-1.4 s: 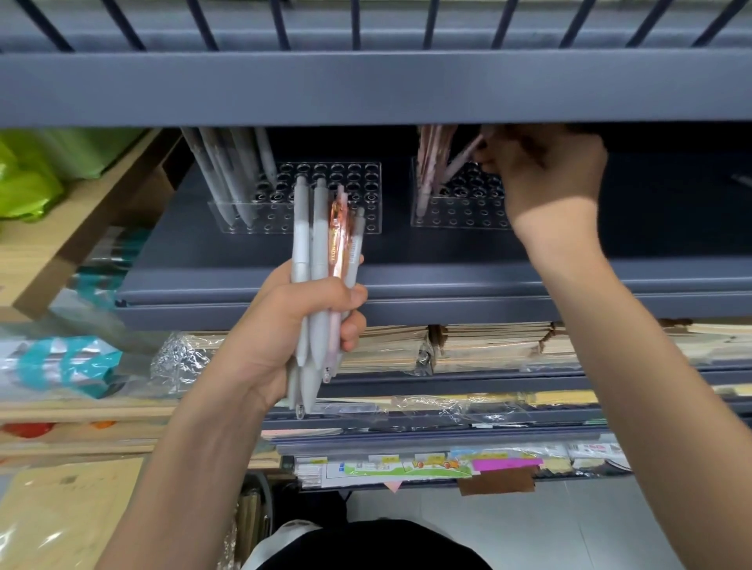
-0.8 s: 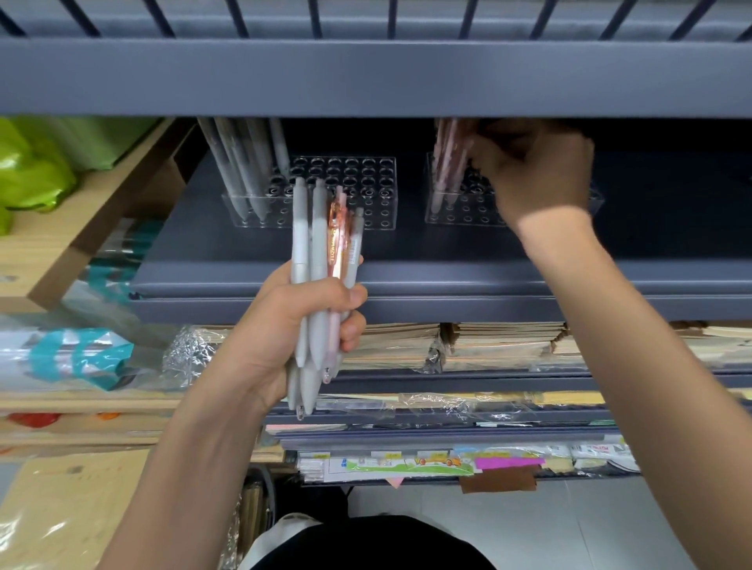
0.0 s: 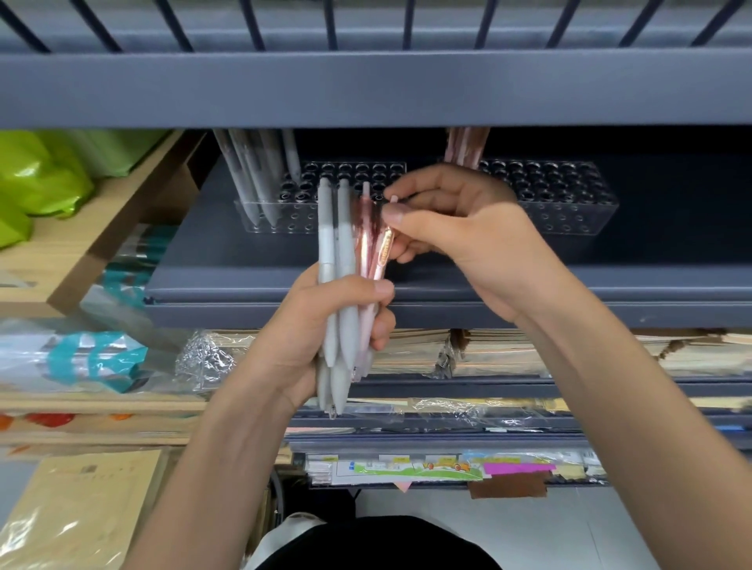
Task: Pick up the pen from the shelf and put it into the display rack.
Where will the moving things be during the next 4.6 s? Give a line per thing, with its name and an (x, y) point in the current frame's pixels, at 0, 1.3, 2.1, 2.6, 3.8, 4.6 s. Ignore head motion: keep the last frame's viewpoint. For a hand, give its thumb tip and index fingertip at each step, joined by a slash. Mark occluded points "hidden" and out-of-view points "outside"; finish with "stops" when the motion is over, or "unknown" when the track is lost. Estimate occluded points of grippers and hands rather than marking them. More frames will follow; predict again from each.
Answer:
bunch of grey and pink pens: (343, 288) (336, 288) (302, 302) (260, 298) (132, 298) (146, 308)
pink pen: (381, 256) (496, 163) (473, 172) hidden hidden hidden
grey pen: hidden (369, 260) (340, 273) (304, 280) (280, 157) (291, 162)
left hand: (396, 293)/(390, 275) (367, 289)/(360, 269) (331, 310)/(352, 288) (285, 310)/(314, 291) (168, 301)/(179, 284) (176, 312)/(196, 284)
right hand: (386, 217)/(389, 201) (533, 140)/(536, 119) (508, 123)/(511, 121) (307, 237)/(315, 229) (309, 123)/(302, 140) (290, 148)/(307, 146)

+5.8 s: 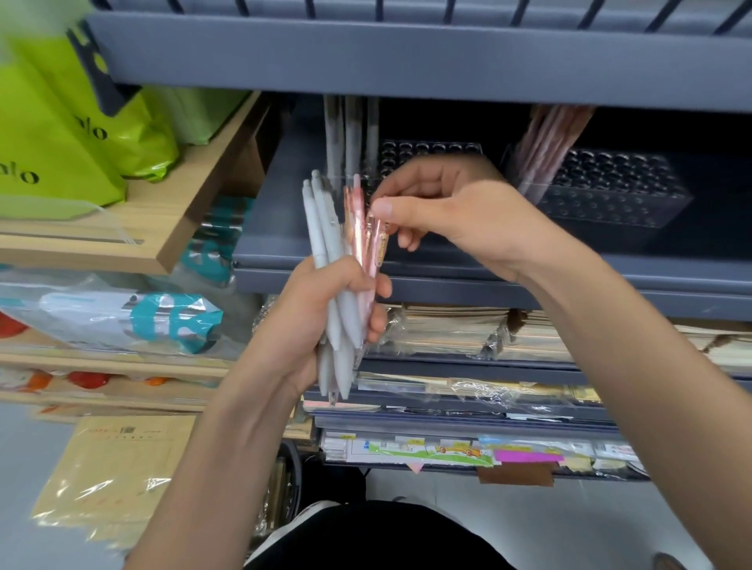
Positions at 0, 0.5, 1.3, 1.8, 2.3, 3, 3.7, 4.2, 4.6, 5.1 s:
bunch of grey and pink pens: (338, 282) (386, 275) (462, 290) (454, 289) (464, 286) (475, 283) (469, 272) (481, 284) (482, 289) (476, 289)
pink pen: (375, 253) (504, 257) (619, 132) (555, 140) hidden hidden hidden hidden hidden hidden
pink pen: hidden hidden (498, 253) (490, 252) (502, 248) (524, 251) (655, 151) (594, 140) (568, 147) hidden
pink pen: hidden hidden (486, 246) (478, 245) (491, 240) (504, 238) (487, 223) (516, 245) (526, 260) (532, 265)
left hand: (374, 283)/(382, 262) (419, 269)/(417, 270) (500, 296)/(503, 301) (495, 296)/(482, 292) (500, 288)/(506, 295) (518, 280)/(510, 262) (492, 252)/(518, 272) (512, 286)/(535, 292) (530, 288)/(526, 285) (527, 283)/(505, 268)
right hand: (376, 212)/(379, 206) (564, 190)/(564, 178) (688, 112)/(705, 90) (582, 108)/(584, 91) (566, 150)/(559, 144) (533, 236)/(530, 229) outside (638, 108)/(638, 93) (610, 91)/(617, 72) (636, 103)/(626, 113)

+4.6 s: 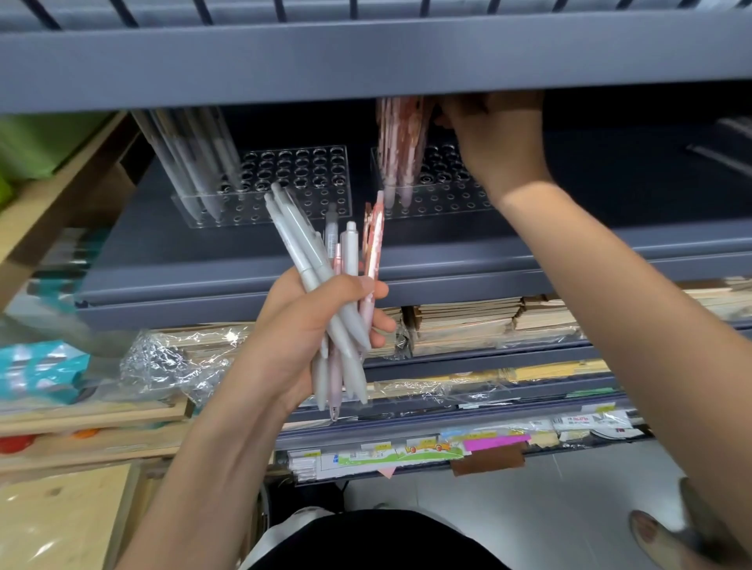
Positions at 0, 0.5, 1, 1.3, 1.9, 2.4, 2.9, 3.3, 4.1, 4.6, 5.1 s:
bunch of grey and pink pens: (331, 294) (327, 295) (345, 289) (338, 288) (321, 288) (309, 281) (255, 294) (149, 307) (109, 302) (74, 310) (65, 318)
pink pen: (372, 259) (379, 262) (402, 261) (478, 152) (429, 148) (425, 149) hidden hidden hidden hidden hidden
grey pen: (350, 264) (345, 266) (373, 261) (359, 256) (338, 250) (327, 248) (290, 279) (220, 259) (191, 238) (236, 142) (221, 160)
grey pen: (331, 235) (326, 231) (354, 225) (340, 224) (313, 223) (303, 222) (259, 233) (140, 245) (106, 251) (84, 250) (76, 259)
pink pen: hidden hidden hidden hidden hidden hidden hidden (175, 275) (136, 277) (112, 286) (106, 296)
left hand: (376, 286)/(381, 284) (371, 283)/(360, 268) (387, 280)/(385, 268) (368, 264)/(367, 263) (344, 255)/(348, 268) (331, 254)/(338, 269) (292, 270)/(296, 270) (176, 272)/(185, 276) (156, 286)/(145, 287) (117, 283)/(123, 288) (106, 298)/(117, 300)
right hand: (435, 79)/(451, 60) (463, 89)/(457, 100) (408, 222)/(411, 239) (521, 134)/(516, 126) (454, 103)/(441, 98) (446, 101)/(442, 110) (266, 241)/(279, 238) (216, 187)/(213, 170) (184, 219)/(187, 218) (279, 140)/(250, 126) (212, 126)/(227, 139)

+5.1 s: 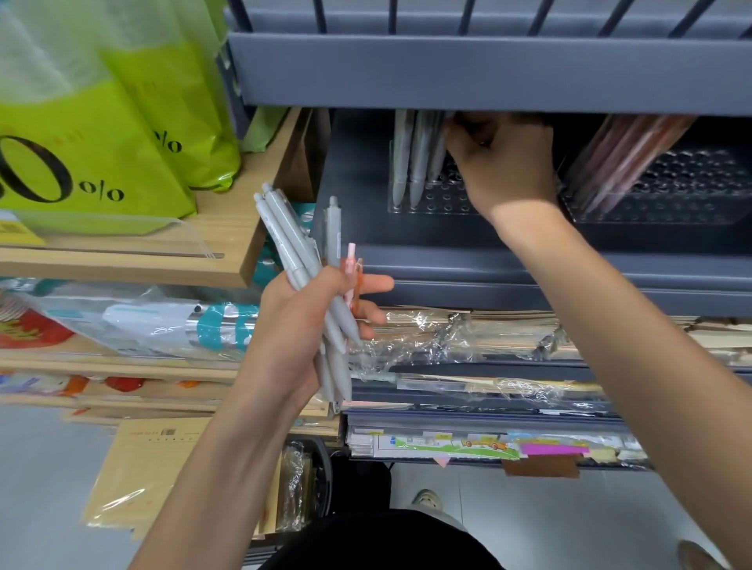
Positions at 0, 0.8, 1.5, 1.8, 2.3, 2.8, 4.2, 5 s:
bunch of grey and pink pens: (317, 288) (359, 286) (422, 272) (396, 267) (359, 269) (362, 275) (413, 289) (459, 294)
grey pen: (438, 150) (451, 141) (451, 141) (451, 141) hidden hidden hidden hidden
grey pen: (333, 235) (386, 240) (467, 199) (469, 162) (447, 155) (441, 160) stops
pink pen: (351, 273) (401, 279) (463, 268) (435, 258) (401, 266) (405, 271) (454, 275) (523, 287)
left hand: (352, 274)/(359, 277) (404, 279)/(410, 286) (469, 266)/(478, 264) (433, 264)/(437, 263) (397, 267)/(398, 269) (403, 274)/(408, 277) (453, 268)/(464, 274) (495, 286)/(519, 297)
right hand: (453, 118)/(453, 131) (429, 174)/(435, 182) (479, 168)/(486, 166) (518, 126)/(525, 122) (477, 114)/(471, 116) (451, 107)/(449, 124) (502, 193)/(483, 164) (533, 243)/(533, 240)

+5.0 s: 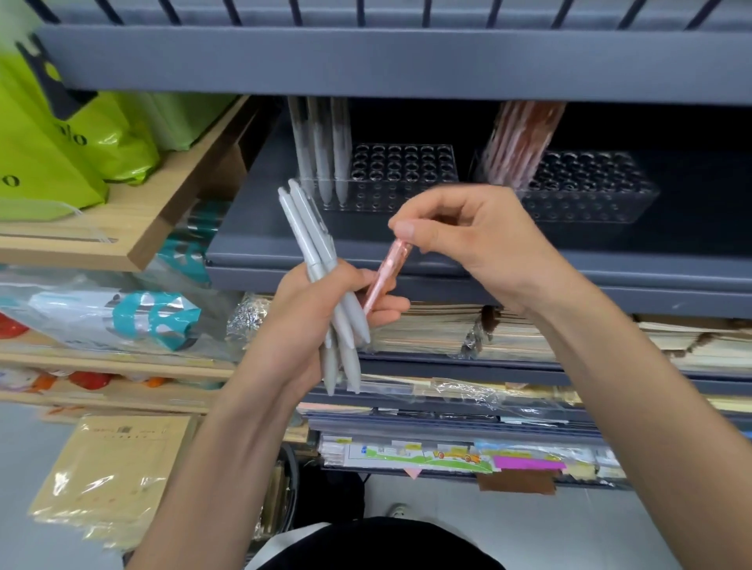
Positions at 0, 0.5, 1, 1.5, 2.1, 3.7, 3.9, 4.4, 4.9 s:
bunch of grey and pink pens: (329, 280) (388, 276) (391, 273) (384, 268) (379, 270) (257, 272) (264, 268) (296, 260) (275, 276)
pink pen: (387, 273) (466, 250) (608, 153) (538, 165) hidden hidden hidden hidden hidden
grey pen: hidden hidden (419, 240) (421, 244) (425, 258) (360, 137) (359, 135) (350, 128) (350, 128)
grey pen: hidden hidden hidden hidden hidden (294, 248) (300, 244) (335, 244) (389, 123)
left hand: (370, 273)/(385, 283) (434, 269)/(431, 287) (422, 242)/(411, 257) (424, 245)/(418, 257) (424, 256)/(420, 267) (287, 240)/(295, 289) (292, 242)/(304, 284) (323, 232)/(349, 268) (289, 244)/(302, 243)
right hand: (394, 230)/(392, 227) (485, 230)/(477, 218) (678, 122)/(680, 114) (562, 121)/(559, 120) (493, 182)/(486, 190) (381, 110)/(380, 130) (384, 111)/(381, 119) (347, 201)/(347, 197) (443, 110)/(428, 103)

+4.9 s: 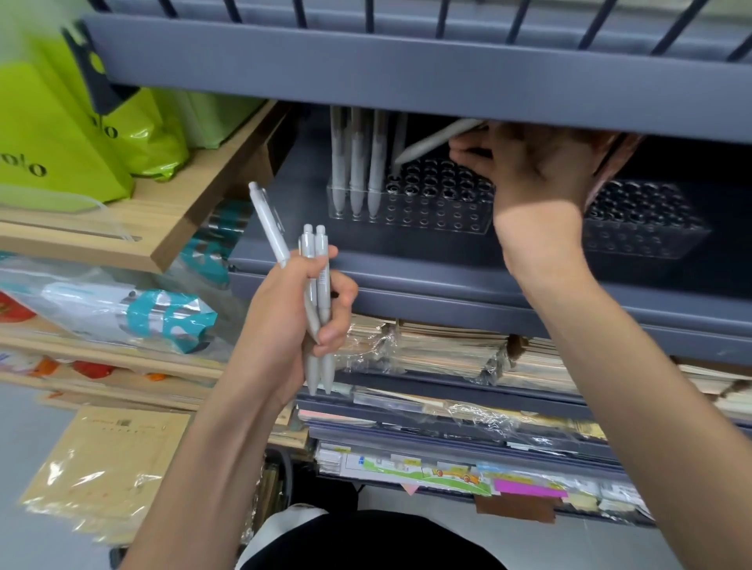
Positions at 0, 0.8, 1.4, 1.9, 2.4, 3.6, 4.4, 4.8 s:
bunch of grey and pink pens: (303, 288) (267, 302) (286, 304) (316, 297) (311, 299) (277, 290) (318, 263) (331, 276)
grey pen: (439, 139) (397, 152) (399, 150) (399, 150) (399, 150) hidden hidden hidden
grey pen: (324, 300) (291, 314) (318, 321) (358, 297) (407, 207) (395, 164) (397, 153) (397, 153)
grey pen: (309, 294) (272, 308) (295, 316) (326, 312) (321, 314) (299, 300) (390, 226) (428, 169)
left hand: (321, 255)/(335, 255) (292, 264)/(321, 281) (315, 287)/(346, 303) (348, 277)/(359, 281) (338, 278)/(356, 280) (290, 275)/(314, 292) (347, 272)/(362, 282) (322, 261)/(360, 277)
right hand: (496, 129)/(485, 122) (405, 102)/(411, 129) (419, 128)/(417, 148) (377, 242)/(385, 248) (417, 197)/(416, 194) (402, 129)/(414, 134) (414, 168)/(411, 177) (452, 141)/(461, 147)

